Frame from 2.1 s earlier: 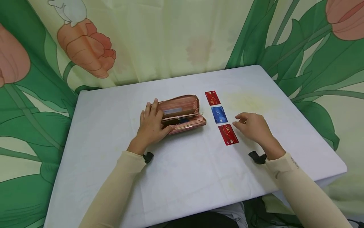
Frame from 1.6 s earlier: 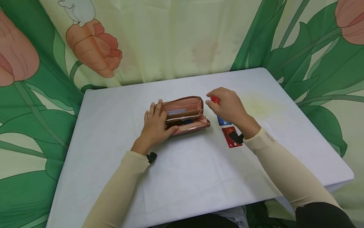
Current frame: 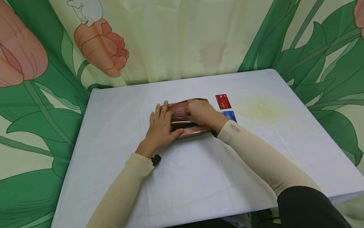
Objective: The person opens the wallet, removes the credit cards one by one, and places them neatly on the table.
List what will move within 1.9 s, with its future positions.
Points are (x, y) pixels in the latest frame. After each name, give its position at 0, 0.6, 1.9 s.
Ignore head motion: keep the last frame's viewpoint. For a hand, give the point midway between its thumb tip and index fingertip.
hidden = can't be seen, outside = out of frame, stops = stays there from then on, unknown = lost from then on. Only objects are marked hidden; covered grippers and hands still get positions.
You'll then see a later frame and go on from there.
silver-white card: (183, 116) (207, 86) (240, 99)
right hand: (190, 117) (217, 87) (252, 101)

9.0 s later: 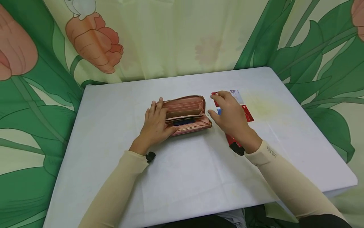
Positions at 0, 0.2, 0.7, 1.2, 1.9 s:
right hand: (213, 104) (202, 112) (190, 126) (190, 124) (192, 119)

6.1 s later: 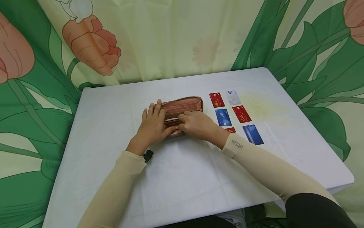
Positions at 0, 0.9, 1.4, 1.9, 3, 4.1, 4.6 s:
gold card with black stripe: (179, 124) (179, 121) (213, 96) (248, 84) (250, 95) hidden (250, 94)
right hand: (180, 128) (184, 123) (214, 90) (256, 80) (264, 89) (226, 74) (191, 107)

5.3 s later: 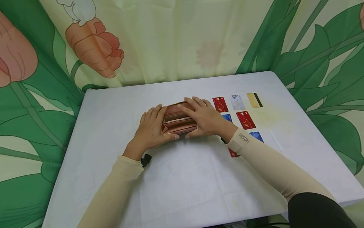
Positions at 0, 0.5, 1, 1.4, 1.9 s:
left hand: (174, 121) (173, 119) (170, 119) (166, 115) (163, 112)
right hand: (184, 121) (185, 117) (190, 114) (193, 110) (193, 107)

